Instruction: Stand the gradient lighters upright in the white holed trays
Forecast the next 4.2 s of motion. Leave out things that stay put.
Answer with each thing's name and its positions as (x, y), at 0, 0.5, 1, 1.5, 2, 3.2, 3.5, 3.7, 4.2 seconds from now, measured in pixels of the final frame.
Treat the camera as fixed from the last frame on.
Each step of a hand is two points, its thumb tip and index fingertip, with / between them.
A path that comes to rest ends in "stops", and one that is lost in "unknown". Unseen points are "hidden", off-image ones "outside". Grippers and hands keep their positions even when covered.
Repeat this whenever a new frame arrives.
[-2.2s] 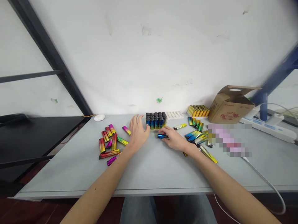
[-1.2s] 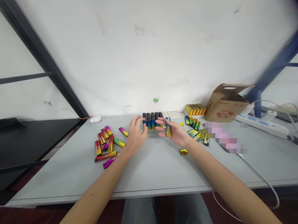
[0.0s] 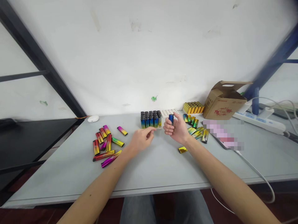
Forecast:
right hand: (172, 112)/(172, 123) (173, 114)/(175, 123) (171, 116)/(174, 123) (168, 115)/(168, 127) (171, 115)/(173, 125) (168, 118)/(167, 126) (172, 114)/(164, 121) (170, 118)/(162, 118) (165, 117)/(164, 117)

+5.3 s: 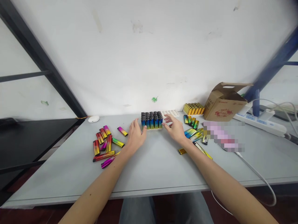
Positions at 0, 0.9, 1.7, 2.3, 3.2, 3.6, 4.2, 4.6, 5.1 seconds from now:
white tray full of blue lighters: (152, 121) (152, 121) (152, 121) (152, 121) (152, 113) stops
white holed tray: (171, 113) (171, 113) (171, 113) (171, 113) (171, 113) (171, 113) (171, 119) (155, 128) (153, 129)
left hand: (144, 126)/(139, 119) (145, 132)/(142, 128) (144, 130)/(137, 124) (144, 130)/(139, 131) (144, 121)/(142, 122) (145, 118)/(142, 119) (153, 134)/(153, 128) (150, 132)/(151, 123) (151, 135)/(151, 124)
right hand: (164, 123)/(164, 116) (162, 133)/(161, 127) (163, 130)/(163, 125) (162, 130)/(163, 128) (160, 120)/(160, 119) (160, 116)/(161, 116) (164, 128)/(166, 126) (158, 131)/(154, 127) (160, 131)/(159, 131)

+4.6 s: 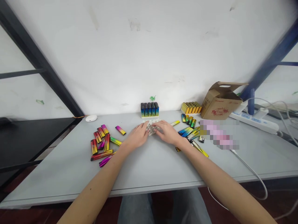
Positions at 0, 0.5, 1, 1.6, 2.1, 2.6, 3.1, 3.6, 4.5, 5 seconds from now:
white holed tray: (152, 126) (151, 128) (151, 128) (152, 128) (151, 129) (152, 129) (151, 129) (147, 131) (149, 131) (151, 129)
magenta-yellow gradient lighter: (121, 130) (121, 130) (121, 130) (121, 130) (129, 126) (136, 124) (137, 126) (133, 118) (141, 125) (140, 124)
left hand: (148, 131)/(149, 122) (149, 134)/(149, 124) (148, 134)/(149, 125) (148, 131)/(146, 126) (140, 127)/(141, 124) (140, 128)/(142, 125) (137, 128)/(138, 125) (133, 122)/(135, 114) (140, 117)/(145, 124) (139, 119)/(141, 125)
right hand: (155, 131)/(152, 127) (158, 130)/(157, 131) (158, 131)/(157, 132) (158, 130)/(157, 132) (159, 129)/(158, 133) (159, 129)/(160, 133) (158, 131)/(157, 133) (154, 133)/(153, 133) (155, 135)/(154, 135) (159, 132)/(157, 124)

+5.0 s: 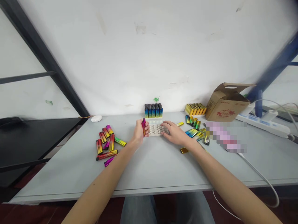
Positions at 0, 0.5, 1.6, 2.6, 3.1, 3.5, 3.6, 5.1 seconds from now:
magenta-yellow gradient lighter: (110, 129) (110, 129) (110, 129) (110, 129) (110, 129) (110, 129) (110, 129) (140, 126)
left hand: (144, 120)/(146, 125) (146, 122)/(147, 126) (150, 119)/(150, 123) (147, 124)/(148, 121) (147, 125)/(146, 121) (140, 126)/(134, 122) (137, 125)/(130, 123) (141, 128)/(141, 124)

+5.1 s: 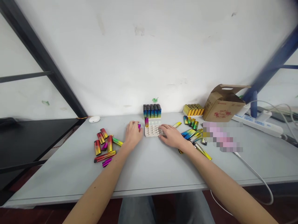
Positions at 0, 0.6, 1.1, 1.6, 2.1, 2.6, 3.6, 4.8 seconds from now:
magenta-yellow gradient lighter: (139, 126) (134, 122) (138, 122) (139, 123) (142, 125) (145, 127) (147, 129) (149, 129)
left hand: (140, 128)/(140, 124) (135, 123)/(136, 120) (137, 115)/(139, 125) (137, 117)/(138, 126) (141, 119)/(143, 128) (146, 122)/(146, 128) (149, 124)/(149, 128) (149, 125)/(151, 129)
right hand: (161, 135)/(159, 128) (161, 135)/(159, 128) (161, 135)/(159, 128) (161, 135)/(159, 129) (155, 140)/(154, 130) stops

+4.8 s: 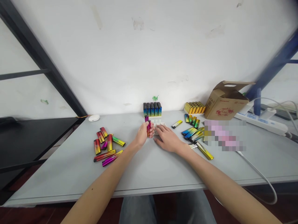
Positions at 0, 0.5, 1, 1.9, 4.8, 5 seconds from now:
magenta-yellow gradient lighter: (149, 128) (148, 127) (148, 129) (156, 118) (153, 122) (153, 122)
magenta-yellow gradient lighter: (112, 159) (112, 159) (112, 159) hidden (144, 150) (147, 146)
left hand: (150, 123)/(151, 128) (147, 120)/(150, 127) (142, 116)/(154, 130) (146, 125)/(141, 121) (138, 166)/(151, 155) (139, 116)/(143, 116)
right hand: (156, 139)/(154, 130) (156, 139)/(154, 130) (157, 131)/(157, 120) (157, 117)/(157, 116) (145, 151)/(143, 144) (148, 147)/(147, 144)

